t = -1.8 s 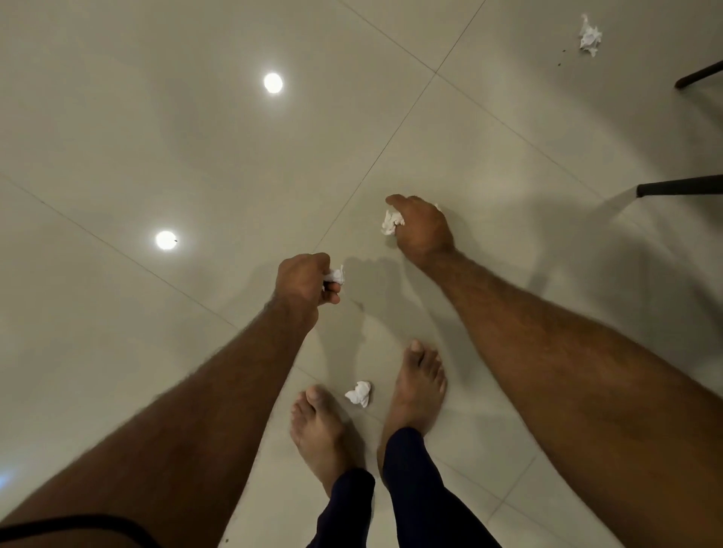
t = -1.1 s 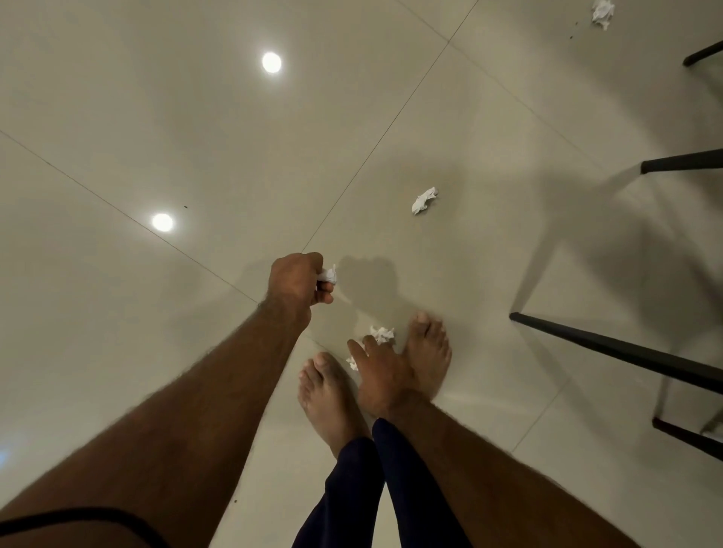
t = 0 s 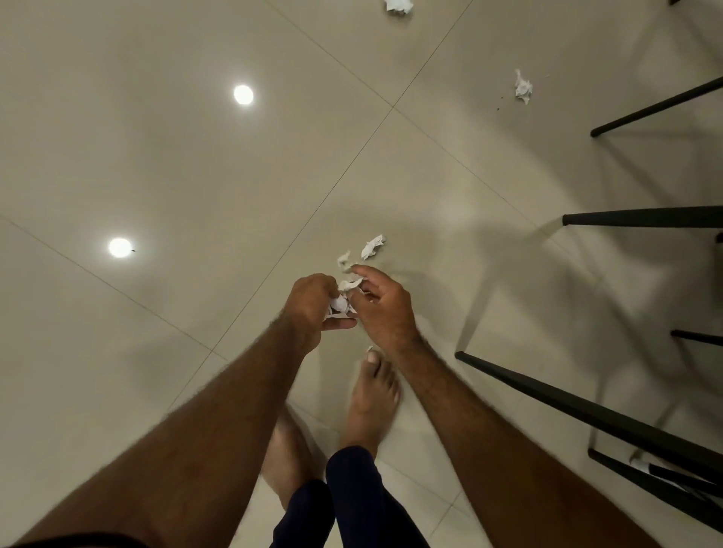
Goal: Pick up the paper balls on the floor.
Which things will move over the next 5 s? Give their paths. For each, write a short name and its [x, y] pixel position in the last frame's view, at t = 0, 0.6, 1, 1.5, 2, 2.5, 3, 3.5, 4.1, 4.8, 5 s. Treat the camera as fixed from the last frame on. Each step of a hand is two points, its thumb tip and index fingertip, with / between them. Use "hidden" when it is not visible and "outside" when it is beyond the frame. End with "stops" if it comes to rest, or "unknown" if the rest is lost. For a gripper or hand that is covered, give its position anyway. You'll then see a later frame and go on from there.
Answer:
bunch of crumpled white paper: [339, 304] [348, 276] [313, 275] [295, 277] [313, 276] [353, 232] [395, 60] outside outside outside outside
oblong crumpled white paper: [373, 246] [373, 246] [373, 246] [375, 255] [361, 295] [373, 224] hidden hidden hidden hidden hidden
ragged crumpled white paper: [522, 87] [522, 87] [522, 87] [522, 87] [522, 87] [522, 87] [522, 87] [522, 87] [522, 87] [501, 57] [490, 15]
left hand: [337, 299]/[345, 293] [366, 289]/[369, 266] [322, 286]/[325, 282] [302, 290]/[305, 287] [321, 294]/[324, 288] [358, 237]/[366, 211] [420, 64]/[414, 51] outside outside outside outside
right hand: [352, 292]/[351, 266] [358, 299]/[369, 246] [371, 267]/[391, 246] [382, 263]/[374, 237] [369, 303]/[362, 273] [361, 235]/[396, 203] [417, 86]/[434, 57] outside [548, 50]/[548, 52] [507, 52]/[515, 37] [500, 12]/outside

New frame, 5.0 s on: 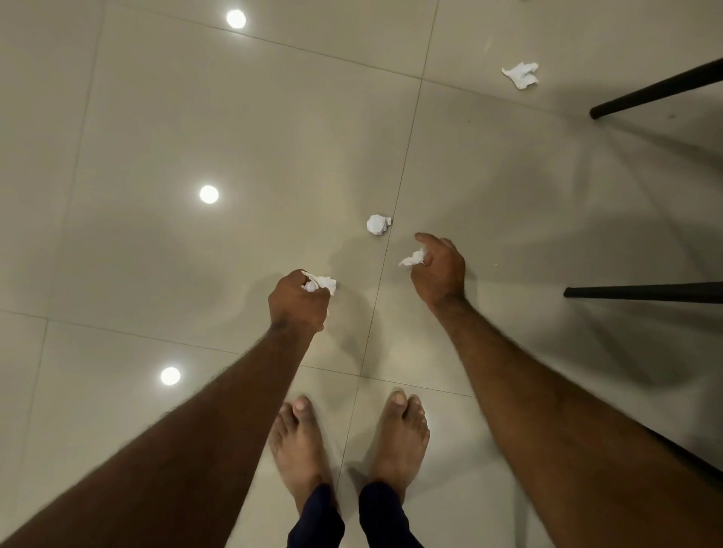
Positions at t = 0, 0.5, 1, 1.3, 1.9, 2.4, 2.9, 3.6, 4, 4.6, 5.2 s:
bunch of crumpled white paper: [313, 284] [280, 280] [259, 283] [258, 288] [312, 270] [378, 170] [476, 28] outside outside outside outside
ragged crumpled white paper: [413, 259] [368, 228] hidden hidden hidden hidden hidden hidden hidden hidden hidden
round white paper ball: [378, 225] hidden hidden hidden [334, 263] hidden hidden hidden hidden hidden hidden
folded white paper scrap: [521, 75] [521, 75] [521, 75] [521, 75] [521, 75] [521, 75] [521, 75] [521, 75] [521, 75] [535, 8] hidden
left hand: [334, 284]/[322, 293] [287, 293]/[291, 289] [268, 297]/[270, 294] [268, 300]/[269, 297] [307, 240]/[319, 253] [433, 168]/[443, 185] [491, 58]/[490, 32] outside outside outside outside
right hand: [423, 268]/[416, 238] [372, 234]/[363, 215] [323, 303]/[299, 280] [319, 302]/[304, 290] [321, 264]/[329, 221] [408, 185]/[437, 136] [502, 14]/outside [574, 30]/[569, 26] [535, 46]/[545, 45] [540, 2]/outside outside

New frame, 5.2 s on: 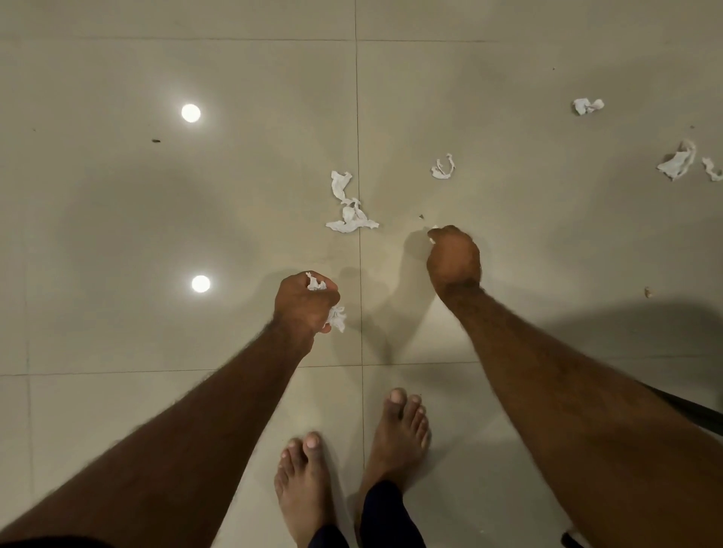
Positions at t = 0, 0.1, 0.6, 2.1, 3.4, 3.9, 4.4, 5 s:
bunch of crumpled white paper: [329, 305] [326, 303] [306, 297] [425, 283] outside outside [722, 29] [628, 50]
small crumpled paper scrap: [433, 235] [406, 220] hidden hidden hidden hidden hidden hidden
large twisted white paper: [349, 208] [349, 208] [335, 195] [462, 244] hidden hidden hidden hidden
torn white paper piece: [678, 162] [678, 162] [678, 162] [678, 162] [678, 162] [678, 162] [678, 162] [669, 149]
left hand: [329, 302]/[334, 294] [326, 300]/[330, 293] [305, 294]/[307, 292] [424, 278]/[432, 265] outside outside outside [656, 45]/[634, 44]
right hand: [441, 245]/[429, 232] [419, 235]/[406, 223] [329, 226]/[332, 188] [446, 248]/[467, 224] outside outside outside [683, 157]/[683, 145]

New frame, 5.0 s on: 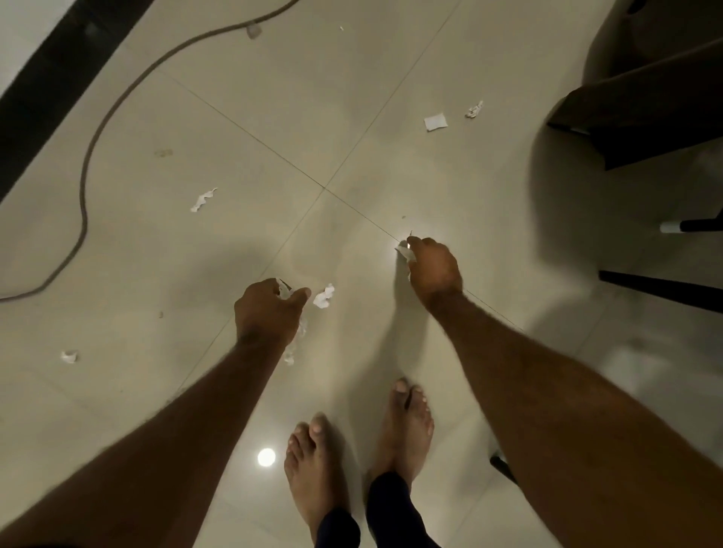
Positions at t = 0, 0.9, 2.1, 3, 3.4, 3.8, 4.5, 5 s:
bunch of crumpled white paper: [294, 316] [243, 328] [221, 295] [394, 215] [417, 176] [399, 164] [367, 170] [394, 173]
knotted white paper scrap: [324, 296] [306, 298] hidden hidden hidden hidden hidden hidden
narrow twisted paper strip: [203, 200] [203, 200] [240, 255] hidden hidden hidden hidden hidden
square white paper scrap: [435, 122] [435, 122] [435, 122] [435, 122] [435, 122] [435, 122] [412, 130] [450, 159]
left hand: [306, 286]/[292, 305] [251, 300]/[240, 321] [224, 262]/[217, 286] [419, 178]/[409, 206] [422, 157]/[424, 154] [405, 151]/[407, 157] [373, 162]/[374, 166] [405, 167]/[406, 171]
right hand: [416, 264]/[408, 249] [312, 310]/[296, 294] [248, 246]/[233, 236] [409, 196]/[426, 170] [438, 167]/[465, 125] [470, 133]/[476, 111] [435, 136]/[420, 122] [479, 170]/[462, 154]

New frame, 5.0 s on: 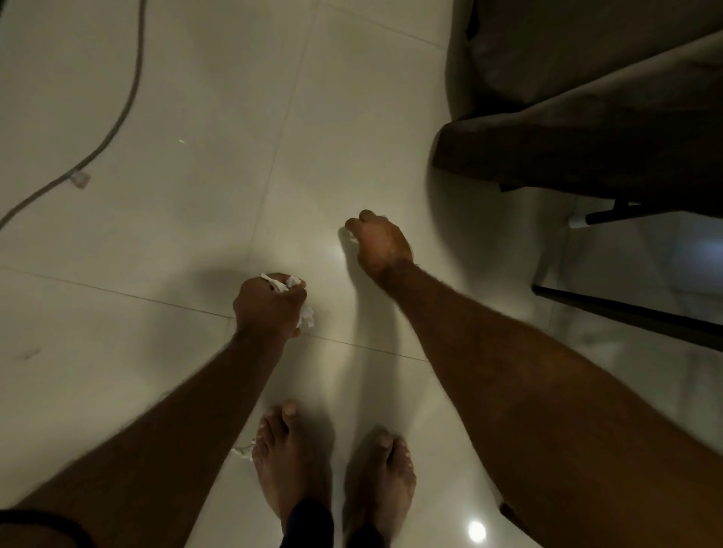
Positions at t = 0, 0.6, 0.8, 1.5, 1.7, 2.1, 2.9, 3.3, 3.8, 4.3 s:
bunch of crumpled white paper: [294, 296] [357, 287] [365, 311] [282, 404] [217, 457] outside outside outside outside outside
square white paper scrap: [351, 237] [480, 262] [406, 301] hidden hidden hidden hidden hidden hidden hidden
left hand: [303, 284]/[306, 289] [366, 283]/[368, 285] [371, 307]/[372, 304] [308, 393]/[292, 391] [238, 447]/[230, 450] [156, 544]/outside outside outside outside outside
right hand: [382, 246]/[361, 232] [477, 267]/[483, 253] [408, 305]/[410, 282] [337, 396]/[316, 341] [288, 434]/[277, 407] [245, 487]/[226, 459] outside outside outside outside

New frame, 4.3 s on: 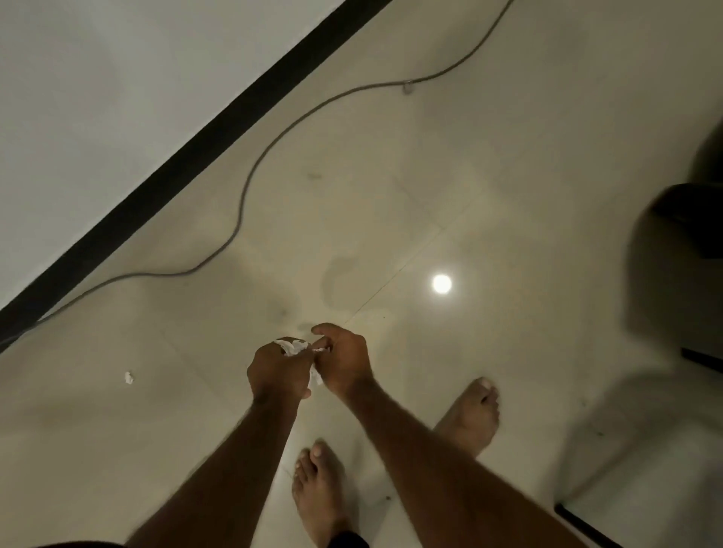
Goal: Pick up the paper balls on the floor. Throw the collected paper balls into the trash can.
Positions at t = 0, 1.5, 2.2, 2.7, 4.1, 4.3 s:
bunch of crumpled white paper: [302, 354] outside hidden hidden hidden hidden
left hand: [313, 347]/[307, 351] outside unknown
right hand: [322, 357]/[310, 336] outside unknown

